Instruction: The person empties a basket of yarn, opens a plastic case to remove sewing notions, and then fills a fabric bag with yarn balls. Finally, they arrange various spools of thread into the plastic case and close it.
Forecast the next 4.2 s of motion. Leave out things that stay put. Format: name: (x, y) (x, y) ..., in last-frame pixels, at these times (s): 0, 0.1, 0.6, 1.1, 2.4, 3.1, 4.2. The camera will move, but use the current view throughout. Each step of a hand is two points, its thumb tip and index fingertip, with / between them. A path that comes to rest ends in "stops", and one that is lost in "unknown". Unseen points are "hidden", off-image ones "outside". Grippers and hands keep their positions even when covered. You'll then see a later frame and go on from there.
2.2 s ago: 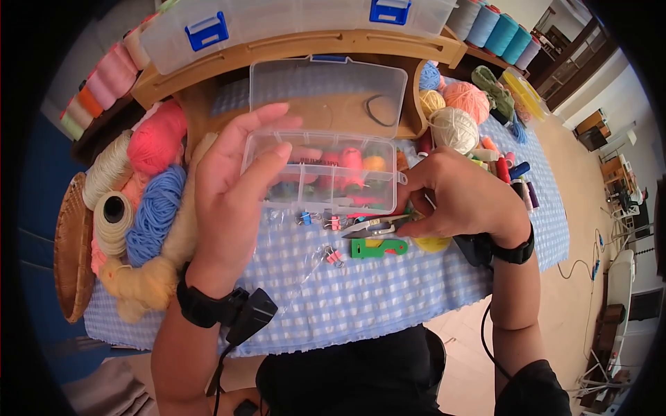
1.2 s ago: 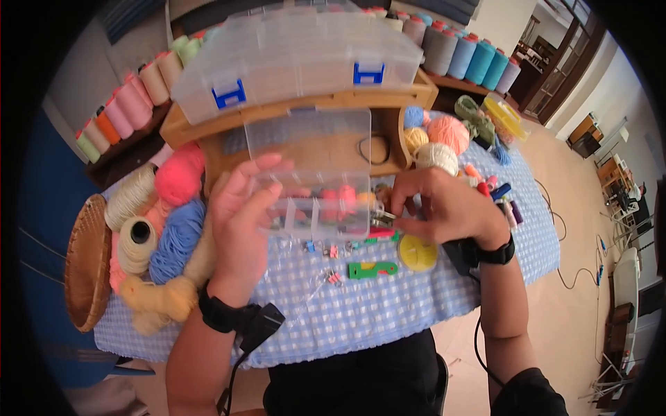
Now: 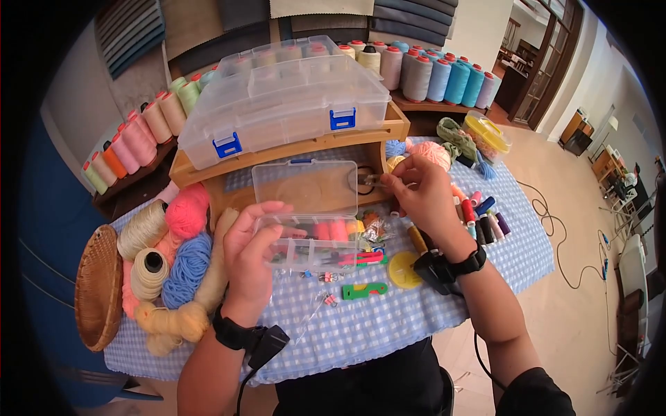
small clear plastic compartment case: (307, 219) (308, 219) (305, 218) (301, 217) (300, 214) (315, 220) (337, 231)
metal thread snips: (369, 181) (367, 190) (365, 192) (353, 190) stops
pink thread snips: (363, 259) (363, 259) (363, 259) (357, 254) (355, 197) stops
rolled green measuring tape: (379, 259) (379, 259) (379, 259) (379, 259) (362, 259) (364, 208) (329, 245)
left hand: (274, 228)/(279, 203) (274, 228)/(279, 203) (272, 226)/(277, 202) (268, 225)/(272, 205) (265, 224)/(268, 204) (283, 227)/(284, 201) (331, 261)/(334, 240)
right hand: (386, 179)/(396, 180) (378, 184)/(386, 185) (375, 193)/(380, 177) (375, 263)/(372, 251) (383, 263)/(383, 251) (380, 225)/(383, 217) (362, 252)/(361, 237)

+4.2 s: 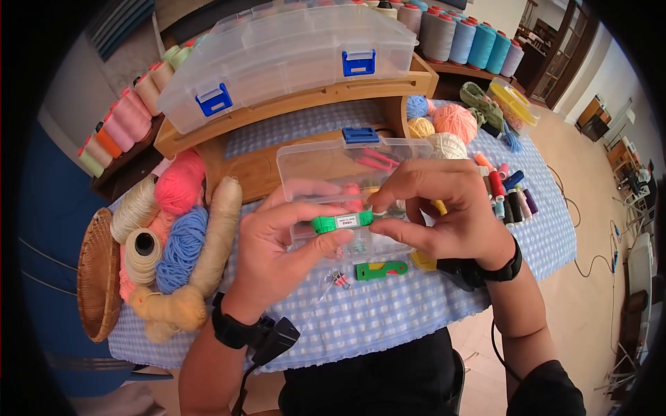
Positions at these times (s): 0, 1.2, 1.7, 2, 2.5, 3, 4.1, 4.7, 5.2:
small clear plastic compartment case: (352, 202) (345, 205) (348, 207) (349, 208) (352, 202) (359, 197) (355, 195) (346, 190) (344, 183)
rolled green measuring tape: (342, 222) (339, 224) (347, 216) (346, 212) (338, 223) (339, 244) (335, 251) (330, 246) (321, 242)
left hand: (343, 238)/(347, 212) (340, 238)/(343, 212) (323, 217)/(336, 210) (320, 217)/(338, 212) (345, 235)/(336, 173) (341, 257)/(342, 170) (332, 242)/(343, 165) (333, 235)/(334, 166) (326, 234)/(312, 210)
right hand: (382, 229)/(382, 209) (380, 225)/(380, 212) (386, 212)/(385, 204) (385, 203)/(383, 202) (374, 222)/(377, 214) (378, 242)/(379, 228) (367, 249)/(365, 242) (384, 198)/(394, 194) (388, 180)/(386, 177)

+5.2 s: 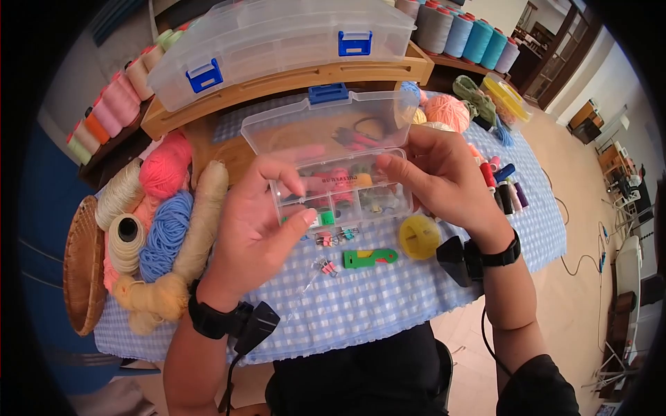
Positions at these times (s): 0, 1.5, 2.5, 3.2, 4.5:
small clear plastic compartment case: (335, 164) (310, 154) (358, 196) (340, 183) (335, 184)
rolled green measuring tape: (311, 218) (279, 209) (323, 243) (312, 232) (307, 234)
green needle threader: (370, 257) (395, 255) (352, 202) (340, 190) (309, 198)
left hand: (315, 217)/(301, 191) (250, 146)/(289, 154) (316, 189)/(343, 175) (309, 190)/(328, 175) (304, 189)/(322, 176)
right hand: (380, 163)/(378, 161) (417, 264)/(416, 248) (370, 214)/(375, 201) (389, 196)/(392, 193) (377, 204)/(366, 187)

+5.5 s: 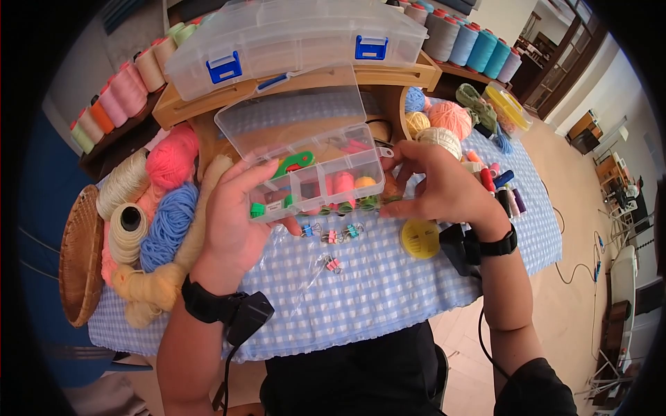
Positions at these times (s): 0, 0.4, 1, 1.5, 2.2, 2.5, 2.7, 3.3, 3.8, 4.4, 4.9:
small clear plastic compartment case: (305, 149) (293, 142) (288, 134) (298, 143) (307, 151) (321, 159) (323, 161) (320, 165) (300, 154) (304, 158) (325, 169)
rolled green measuring tape: (272, 207) (262, 203) (257, 200) (264, 202) (279, 202) (299, 214) (302, 215) (297, 213) (281, 202) (286, 206) (300, 217)
green needle threader: (290, 164) (283, 157) (277, 152) (284, 157) (293, 164) (307, 171) (309, 172) (305, 177) (287, 162) (292, 167) (307, 180)
clear pack of thread spools: (333, 189) (345, 178) (353, 139) (340, 137) (334, 133) stops
small red sewing notion: hidden hidden (357, 175) (357, 175) (357, 175) (357, 173) (357, 172) (359, 160) (339, 145) (345, 150) (359, 171)
yellow binder clip: (378, 203) (378, 203) (378, 203) (378, 203) (378, 203) (378, 203) (378, 203) (378, 203) (378, 203) (396, 172) (370, 184)
left hand: (268, 154)/(287, 146) (257, 154)/(277, 145) (250, 153)/(273, 140) (259, 156)/(277, 146) (273, 159)/(292, 150) (294, 171)/(309, 155) (296, 173)/(314, 157) (292, 175)/(307, 166) (272, 162)/(287, 152) (277, 166)/(289, 155) (296, 175)/(309, 165)
right hand: (387, 210)/(388, 172) (397, 176)/(397, 145) (406, 133)/(398, 114) (375, 159)/(387, 134) (373, 194)/(370, 178) (378, 186)/(371, 173) (380, 180)/(375, 169) (381, 170)/(382, 166) (388, 185)/(391, 173) (395, 191)/(397, 174) (378, 194)/(376, 176)

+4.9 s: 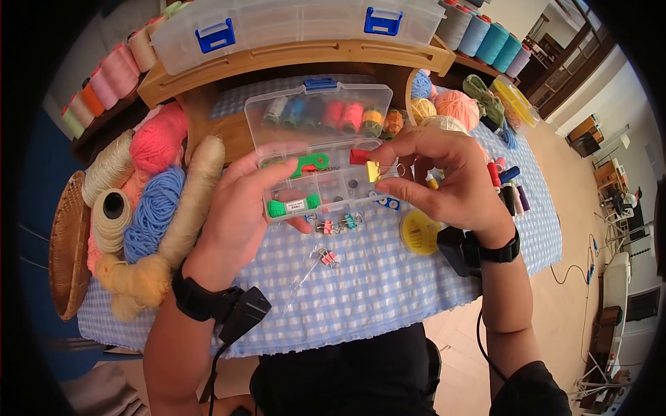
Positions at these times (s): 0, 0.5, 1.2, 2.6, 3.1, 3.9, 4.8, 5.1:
small clear plastic compartment case: (324, 153) (324, 154) (325, 154) (309, 145) (309, 144) (330, 161) (353, 182) (356, 182)
rolled green measuring tape: (293, 205) (294, 206) (294, 207) (284, 197) (287, 192) (307, 210) (314, 237) (318, 239)
green needle threader: (303, 164) (304, 166) (305, 166) (295, 158) (294, 156) (314, 174) (331, 195) (326, 193)
small red sewing notion: (361, 157) (365, 159) (367, 159) (354, 146) (350, 143) (368, 166) (390, 187) (399, 195)
yellow binder clip: (374, 172) (355, 193) (356, 197) (343, 180) (341, 174) (361, 195) (382, 229) (386, 228)
teal binder clip: (350, 222) (350, 222) (350, 222) (350, 222) (351, 222) (380, 169) (374, 166) (362, 180)
teal binder clip: hidden hidden hidden hidden (354, 223) (383, 173) (378, 169) (367, 180)
left hand: (290, 158)/(305, 148) (293, 158)/(308, 149) (291, 159)/(307, 149) (277, 153)/(293, 143) (277, 151)/(294, 143) (306, 160)/(300, 144) (328, 186)/(340, 170) (339, 194)/(351, 173)
right hand: (381, 183)/(381, 163) (373, 199)/(370, 181) (384, 195)/(381, 190) (395, 209)/(394, 207) (371, 232)/(367, 215) (388, 184)/(394, 169) (388, 185)/(398, 173) (378, 191)/(378, 175)

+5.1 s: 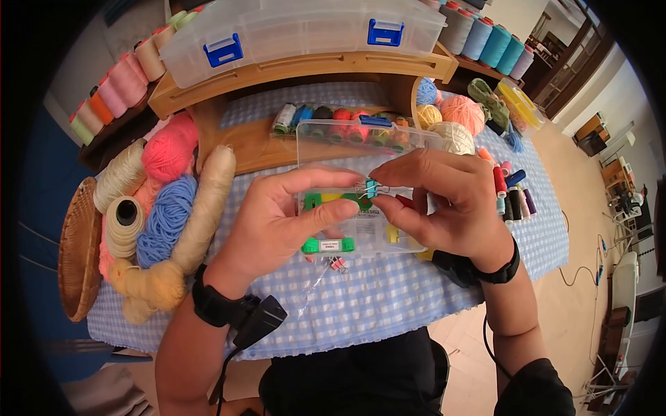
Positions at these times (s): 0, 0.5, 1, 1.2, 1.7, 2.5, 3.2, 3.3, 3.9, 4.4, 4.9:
small clear plastic compartment case: (363, 190) (361, 192) (362, 192) (361, 191) (349, 181) (340, 171) (340, 172) (339, 172) (349, 181) (350, 181) (344, 173)
rolled green measuring tape: (328, 245) (326, 246) (326, 246) (326, 244) (319, 237) (318, 225) (318, 225) (317, 225) (323, 234) (323, 234) (321, 227)
green needle threader: (335, 202) (329, 201) (328, 201) (328, 200) (326, 196) (323, 185) (329, 187) (329, 186) (332, 194) (331, 194) (328, 188)
small red sewing notion: (405, 203) (402, 200) (396, 196) (394, 195) (388, 191) (381, 178) (382, 180) (383, 179) (385, 191) (384, 193) (380, 183)
yellow binder clip: (392, 235) (391, 239) (390, 239) (391, 237) (385, 224) (385, 217) (385, 212) (384, 211) (381, 224) (379, 220) hidden
teal binder clip: (369, 188) (358, 194) (358, 198) (358, 197) (346, 186) (337, 170) (336, 168) (335, 167) (344, 179) (345, 179) (340, 173)
teal binder clip: (374, 189) (363, 195) (364, 198) (366, 197) (387, 171) (377, 203) (375, 215) (375, 215) hidden hidden hidden
left hand: (347, 203)/(359, 181) (348, 205)/(354, 196) (346, 205)/(351, 196) (348, 203)/(351, 196) (332, 190)/(338, 182) (325, 179)/(331, 168) (322, 176)/(333, 171) (322, 175)/(332, 169) (331, 185)/(339, 177) (335, 188)/(340, 176) (327, 181)/(335, 171)
right hand: (385, 199)/(384, 184) (377, 208)/(372, 193) (377, 199)/(375, 195) (379, 198)/(377, 193) (400, 178)/(401, 173) (384, 215)/(393, 204) (387, 206)/(395, 195) (388, 204)/(396, 189) (392, 230)/(401, 224) (387, 226)/(395, 220) (379, 214)/(386, 206)

